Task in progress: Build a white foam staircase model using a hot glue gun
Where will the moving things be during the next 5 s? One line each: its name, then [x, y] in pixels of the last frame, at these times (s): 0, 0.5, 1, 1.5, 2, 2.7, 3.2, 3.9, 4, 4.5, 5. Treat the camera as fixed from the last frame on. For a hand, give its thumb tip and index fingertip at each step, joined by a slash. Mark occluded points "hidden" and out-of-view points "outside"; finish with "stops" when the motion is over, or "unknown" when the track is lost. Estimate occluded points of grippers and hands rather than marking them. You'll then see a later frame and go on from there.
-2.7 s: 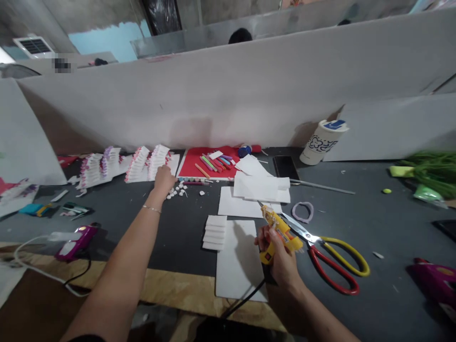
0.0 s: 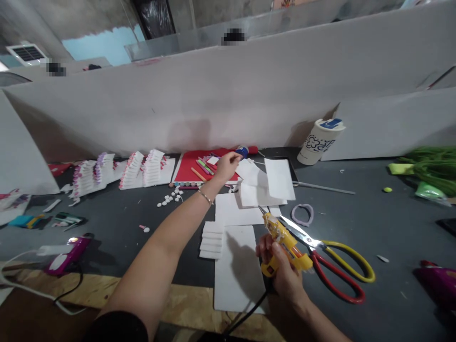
yellow hot glue gun: [284, 241] [282, 239] [280, 236] [285, 244] [280, 241] [267, 241] [279, 255] [252, 252] [247, 250] [243, 253] [230, 260]
white foam staircase model: [212, 240] [212, 240] [212, 240] [212, 240] [213, 245] [203, 250] [198, 258] [198, 258] [198, 258] [198, 258] [195, 262]
small white foam rectangle: [213, 161] [213, 161] hidden hidden hidden hidden hidden [214, 226] [213, 225] [192, 212] [190, 216]
left hand: [239, 162]/[243, 161] [215, 163]/[214, 159] unknown
right hand: [273, 242]/[267, 250] [271, 240]/[265, 248] [269, 238]/[264, 246] [272, 242]/[268, 250] [268, 241]/[267, 250] [256, 242]/[257, 252] [268, 257]/[269, 269] [240, 262]/[242, 268] [234, 258]/[238, 265] [232, 263]/[235, 269] [220, 268]/[227, 275]

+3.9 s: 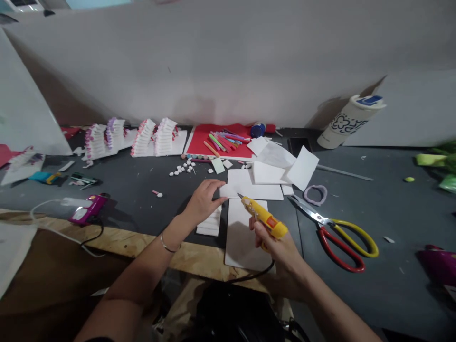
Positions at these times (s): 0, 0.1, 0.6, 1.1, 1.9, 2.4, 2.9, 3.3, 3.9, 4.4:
yellow hot glue gun: [264, 218] [258, 216] [253, 219] [239, 224] [245, 213] [237, 226] stops
white foam staircase model: [210, 221] [210, 221] [210, 221] [207, 222] [209, 220] [211, 208] [213, 207] stops
small white foam rectangle: [228, 191] [227, 190] [204, 179] [202, 183] stops
left hand: [226, 198]/[226, 185] [227, 196]/[227, 185] [201, 186]/[200, 176] [205, 211]/[203, 206] [201, 216]/[204, 214] [208, 207]/[210, 201] stops
right hand: [252, 224]/[252, 231] [246, 221]/[247, 228] [242, 226]/[243, 232] [229, 230]/[234, 237] [240, 210]/[236, 224] [226, 232]/[229, 239] [219, 233]/[225, 242] [220, 233]/[225, 241] [221, 233]/[227, 242] [222, 231]/[229, 241]

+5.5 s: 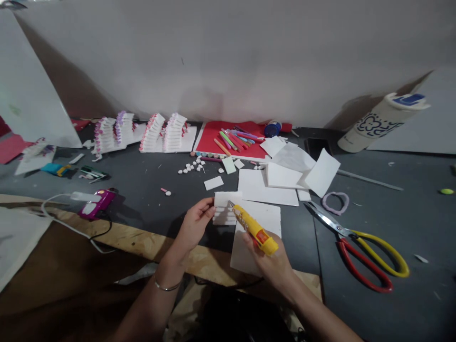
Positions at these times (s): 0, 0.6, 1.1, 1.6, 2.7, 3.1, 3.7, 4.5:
yellow hot glue gun: [254, 229] [257, 228] [259, 227] [287, 218] [286, 224] stops
white foam staircase model: [226, 208] [223, 207] [222, 206] [243, 218] [249, 216] [251, 215] stops
small white foam rectangle: [214, 182] [214, 182] [214, 182] [214, 182] [233, 185] [254, 196] stops
left hand: [218, 207]/[220, 200] [214, 206]/[217, 199] [212, 206]/[214, 198] [236, 214]/[236, 210] [225, 194]/[227, 185] [243, 200]/[250, 195] [246, 200]/[255, 197] [247, 201]/[254, 198]
right hand: [242, 234]/[246, 246] [244, 233]/[250, 246] [246, 232]/[252, 246] [271, 219]/[268, 231] [276, 225]/[267, 233] [277, 222]/[269, 220] stops

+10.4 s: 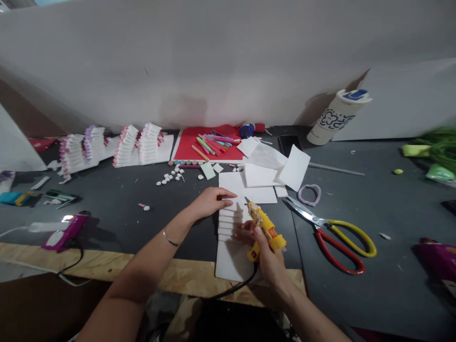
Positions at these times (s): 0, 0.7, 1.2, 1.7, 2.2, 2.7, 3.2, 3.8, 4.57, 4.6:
yellow hot glue gun: [264, 227] [271, 227] [280, 217] [274, 210] [277, 212] [278, 210] [278, 213] [270, 215] [274, 214] [274, 213]
small pale green foam rectangle: [208, 170] [208, 170] [208, 170] [208, 171] [200, 205] [202, 198] [203, 210] [208, 181] [211, 196] [211, 196]
left hand: [233, 204]/[237, 198] [208, 193]/[212, 193] [185, 188]/[188, 189] [205, 173]/[206, 165] [187, 206]/[196, 201] [191, 205]/[193, 199] [197, 217]/[197, 205] [208, 190]/[204, 176] [206, 189]/[205, 191] [205, 189]/[204, 189]
right hand: [255, 226]/[248, 222] [262, 225]/[254, 227] [272, 216]/[267, 226] [270, 209]/[264, 219] [271, 210]/[265, 219] [274, 211]/[267, 221] [273, 212]/[266, 222] [261, 216]/[256, 227] [265, 216]/[259, 224] [265, 216]/[260, 225]

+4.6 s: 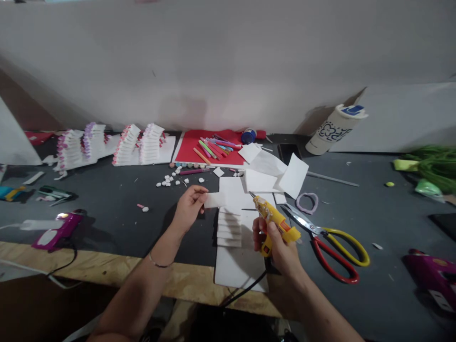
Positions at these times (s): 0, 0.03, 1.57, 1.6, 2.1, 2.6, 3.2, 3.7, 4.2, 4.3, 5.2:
yellow hot glue gun: [275, 220] [275, 220] [263, 220] [264, 220] [268, 217] [262, 223] [254, 230] stops
white foam staircase model: [229, 227] [229, 227] [229, 227] [229, 227] [235, 228] [235, 223] [234, 216] stops
small white foam rectangle: [230, 209] [230, 209] [230, 209] [230, 209] [239, 210] [236, 205] stops
left hand: [208, 192]/[206, 194] [207, 192]/[205, 192] [222, 208]/[216, 215] [223, 209]/[217, 215] [224, 212]/[225, 213] [228, 219]/[223, 207] [228, 218]/[227, 210] stops
right hand: [267, 222]/[260, 230] [267, 222]/[260, 230] [252, 222]/[253, 232] [253, 221]/[253, 232] [257, 217]/[252, 225] unknown

